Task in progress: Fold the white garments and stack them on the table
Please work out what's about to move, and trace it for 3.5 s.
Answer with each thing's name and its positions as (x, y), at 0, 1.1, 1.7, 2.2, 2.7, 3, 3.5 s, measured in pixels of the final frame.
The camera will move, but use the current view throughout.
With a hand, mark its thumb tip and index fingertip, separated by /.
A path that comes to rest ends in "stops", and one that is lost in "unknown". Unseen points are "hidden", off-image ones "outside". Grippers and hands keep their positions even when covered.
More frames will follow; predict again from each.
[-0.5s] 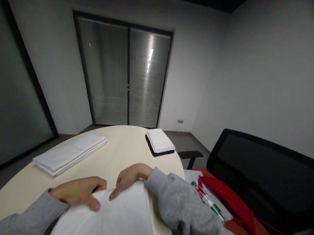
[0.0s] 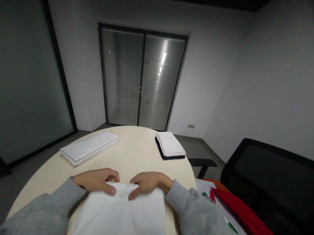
folded white garment: (123, 214) (131, 199) (131, 197) (144, 180) (171, 133) (170, 139) (171, 141)
left hand: (116, 193)/(116, 187) (122, 163)/(123, 152) (122, 169)/(125, 164) (120, 154)/(122, 151) (126, 162)/(127, 158) (125, 168)/(127, 160) (124, 168)/(128, 158)
right hand: (130, 203)/(133, 194) (134, 183)/(130, 181) (135, 181)/(130, 178) (146, 169)/(143, 165) (172, 131)/(170, 133) (171, 135)/(171, 137) (171, 134)/(174, 129)

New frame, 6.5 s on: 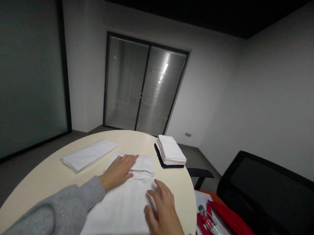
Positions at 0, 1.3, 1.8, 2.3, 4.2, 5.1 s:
white long-sleeved shirt: (128, 199) (130, 188) (133, 186) (127, 202) (122, 204) (125, 200)
left hand: (131, 174)/(138, 159) (141, 157)/(141, 155) (137, 152)/(139, 152) (118, 200)/(127, 184) (113, 181)/(119, 169) (112, 182)/(116, 170)
right hand: (150, 209)/(146, 193) (146, 188)/(143, 173) (132, 226)/(131, 224) outside outside/(152, 213) unknown

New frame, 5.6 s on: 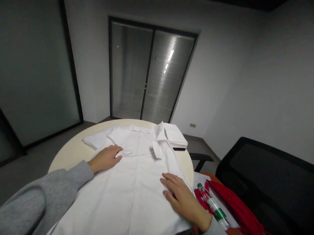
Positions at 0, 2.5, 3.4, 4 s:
white long-sleeved shirt: (132, 180) (141, 148) (148, 148) (149, 147)
right hand: (166, 192)/(160, 181) (143, 153)/(141, 141) (140, 158)/(139, 149) (138, 157)/(138, 149)

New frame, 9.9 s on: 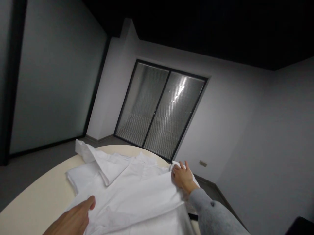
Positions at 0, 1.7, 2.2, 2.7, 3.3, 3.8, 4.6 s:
white long-sleeved shirt: (135, 199) (141, 209) (128, 211) (126, 209) (126, 208) (128, 219) (133, 219)
left hand: (86, 218)/(93, 207) (131, 216)/(145, 182) (100, 170)/(106, 162) (101, 167)/(107, 158) (116, 170)/(118, 162) (124, 177)/(128, 169) (142, 195)/(145, 186)
right hand: (175, 173)/(173, 172) (191, 184)/(177, 180) (179, 234)/(173, 206) outside/(169, 221) outside/(169, 228) (134, 234)/(133, 204) outside/(131, 210)

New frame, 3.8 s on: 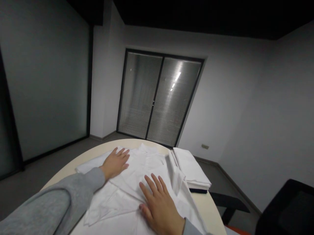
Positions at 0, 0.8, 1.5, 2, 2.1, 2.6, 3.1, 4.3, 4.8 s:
white long-sleeved shirt: (136, 199) (141, 199) (144, 202) (142, 203) (142, 205) (141, 204) (142, 202) (132, 211) (134, 208)
left hand: (129, 167)/(132, 160) (147, 179)/(149, 172) (145, 180)/(148, 173) (145, 179)/(147, 172) (144, 179)/(147, 172) (144, 180)/(147, 172) (144, 179)/(147, 172) (93, 201)/(92, 196) (93, 188)/(92, 188)
right hand: (143, 210)/(139, 187) (141, 210)/(139, 192) (170, 161)/(174, 160) (174, 162)/(176, 157) (175, 160)/(177, 157) (171, 167)/(170, 158) (171, 170)/(171, 162) (181, 226)/(170, 222) outside/(168, 234)

